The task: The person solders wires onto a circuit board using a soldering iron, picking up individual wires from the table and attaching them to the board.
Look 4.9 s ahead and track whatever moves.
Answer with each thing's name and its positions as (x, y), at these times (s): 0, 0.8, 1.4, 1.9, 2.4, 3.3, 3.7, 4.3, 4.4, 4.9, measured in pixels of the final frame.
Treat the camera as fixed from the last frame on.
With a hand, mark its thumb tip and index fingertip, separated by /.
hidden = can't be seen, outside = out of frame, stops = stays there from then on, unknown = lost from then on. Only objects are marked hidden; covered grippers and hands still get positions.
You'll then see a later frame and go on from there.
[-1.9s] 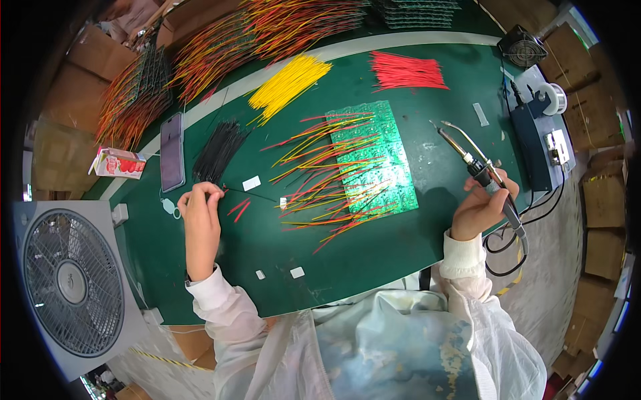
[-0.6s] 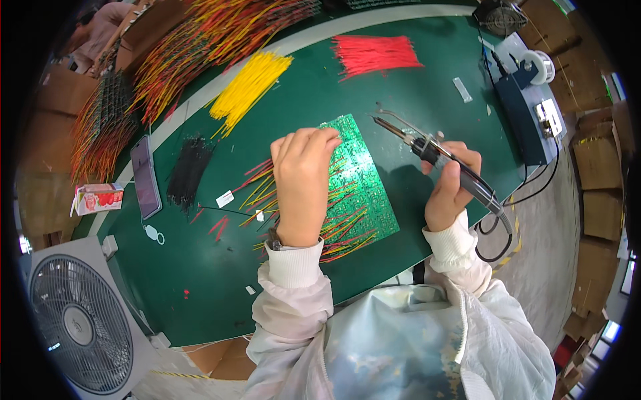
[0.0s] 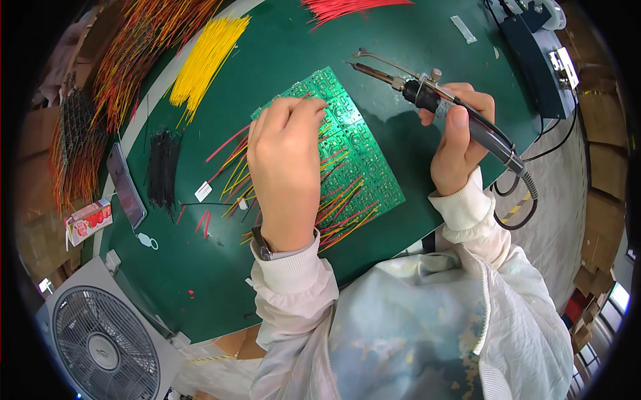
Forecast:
soldering iron with solder feeder: (423, 95) (422, 107) (417, 109) (415, 109) (411, 116) (413, 115) (414, 114) (412, 116) (416, 116) (422, 113)
left hand: (320, 114)/(317, 108) (326, 98)/(321, 96) (328, 96)/(319, 94) (329, 96)/(320, 94) (326, 96)/(319, 93) (330, 99)/(325, 95) (329, 98)/(324, 94) (327, 96)/(320, 93) (327, 96)/(321, 94) (321, 97)/(314, 91)
right hand: (457, 109)/(447, 95) (452, 110)/(451, 102) (448, 112)/(445, 104) (452, 115)/(444, 103) (432, 120)/(441, 116) (432, 122)/(442, 115) (434, 122)/(441, 111) (430, 125)/(440, 115) (435, 124)/(443, 114) (450, 121)/(450, 111)

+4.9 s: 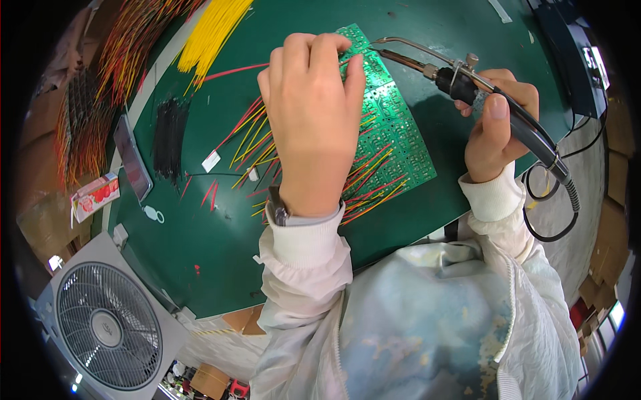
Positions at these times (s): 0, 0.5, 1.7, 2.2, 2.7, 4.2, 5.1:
soldering iron with solder feeder: (457, 84) (461, 91) (467, 91) (466, 90) (464, 90) (481, 130) (468, 127)
short red wire: hidden hidden hidden (189, 178) (188, 182) (350, 103) (353, 101)
left hand: (344, 60)/(336, 52) (201, 213)/(197, 209) (250, 230)/(246, 217) (185, 184)/(181, 183) (182, 193)/(180, 193) (370, 100)/(366, 96) (371, 98)/(363, 93)
right hand: (489, 95)/(487, 86) (496, 106)/(488, 89) (500, 105)/(489, 88) (501, 104)/(491, 88) (499, 104)/(490, 85) (513, 148)/(506, 125) (496, 135)/(496, 127)

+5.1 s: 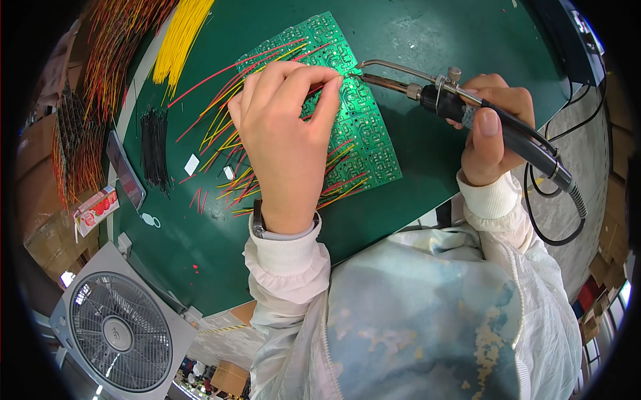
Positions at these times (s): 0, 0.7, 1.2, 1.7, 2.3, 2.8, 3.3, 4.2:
soldering iron with solder feeder: (443, 102) (441, 108) (444, 109) (454, 102) (459, 101) (459, 104) (466, 125) (460, 139)
short red wire: (317, 90) (320, 87) (320, 87) (324, 84) (331, 80) stops
short red wire: (184, 180) (184, 180) (184, 180) (184, 180) (190, 180) (193, 180) (335, 132) (361, 112)
left hand: (335, 83)/(327, 80) (338, 84)/(329, 83) (336, 84)/(330, 83) (335, 82)/(329, 80) (189, 181)/(185, 179) (185, 183)/(182, 182) (316, 144)/(317, 134) (342, 121)/(342, 114)
right hand: (475, 107)/(476, 99) (466, 117)/(474, 105) (473, 120)/(479, 103) (489, 112)/(488, 96) (500, 111)/(493, 93) (499, 119)/(488, 92) (503, 140)/(498, 117) (493, 153)/(491, 128)

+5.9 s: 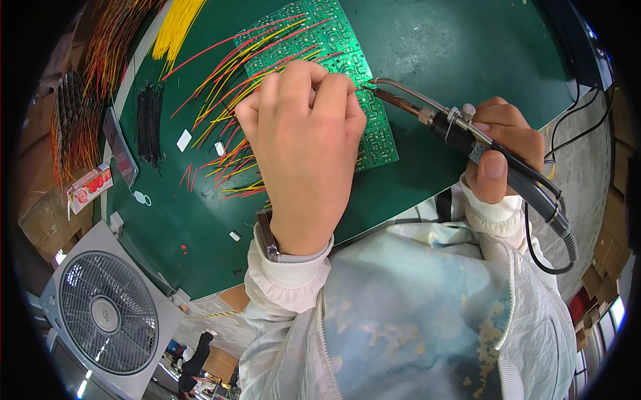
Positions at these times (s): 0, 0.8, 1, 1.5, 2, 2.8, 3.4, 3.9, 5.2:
soldering iron with solder feeder: (454, 132) (453, 136) (453, 129) (477, 134) (484, 138) (477, 131) (475, 138) (467, 140) hidden
short red wire: (361, 89) (360, 92) (355, 94) hidden hidden hidden (326, 78) (326, 78) hidden
short red wire: hidden hidden hidden hidden hidden (198, 174) (261, 141) (353, 106) (360, 101)
left hand: (339, 99)/(345, 91) (343, 101)/(342, 101) (340, 103)/(344, 98) (346, 107)/(346, 101) (371, 179)/(351, 121) (203, 183)/(199, 183) (332, 130)/(329, 124) (334, 116)/(338, 109) (340, 111)/(343, 104)
right hand: (476, 151)/(487, 130) (476, 155)/(485, 133) (482, 151)/(489, 128) (502, 153)/(498, 132) (501, 153)/(494, 131) (502, 145)/(495, 125) (510, 160)/(501, 132) (501, 166)/(496, 138) unknown

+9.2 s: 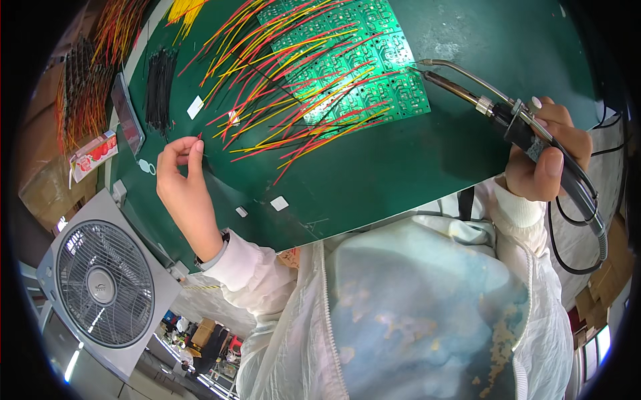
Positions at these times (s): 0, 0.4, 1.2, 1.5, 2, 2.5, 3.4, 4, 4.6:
soldering iron with solder feeder: (515, 126) (511, 126) (521, 167) (508, 168) (502, 168) (495, 176) (535, 171) (541, 151) outside
short red wire: (199, 137) (181, 151) (403, 114) (401, 115) (403, 113) (404, 113) (409, 121) (399, 121) hidden
left hand: (197, 145)/(192, 145) (179, 160)/(177, 159) (382, 128)/(392, 117) (380, 128)/(388, 118) (382, 127)/(389, 119) (378, 120)/(389, 114) (388, 126)/(394, 120) (371, 131)/(380, 105) (241, 104)/(212, 78)
right hand: (549, 152)/(544, 123) (544, 157)/(540, 124) (556, 192)/(548, 161) (541, 201)/(534, 164) (524, 199)/(532, 164) (509, 210)/(525, 176) (559, 204)/(555, 171) (570, 174)/(557, 152) unknown

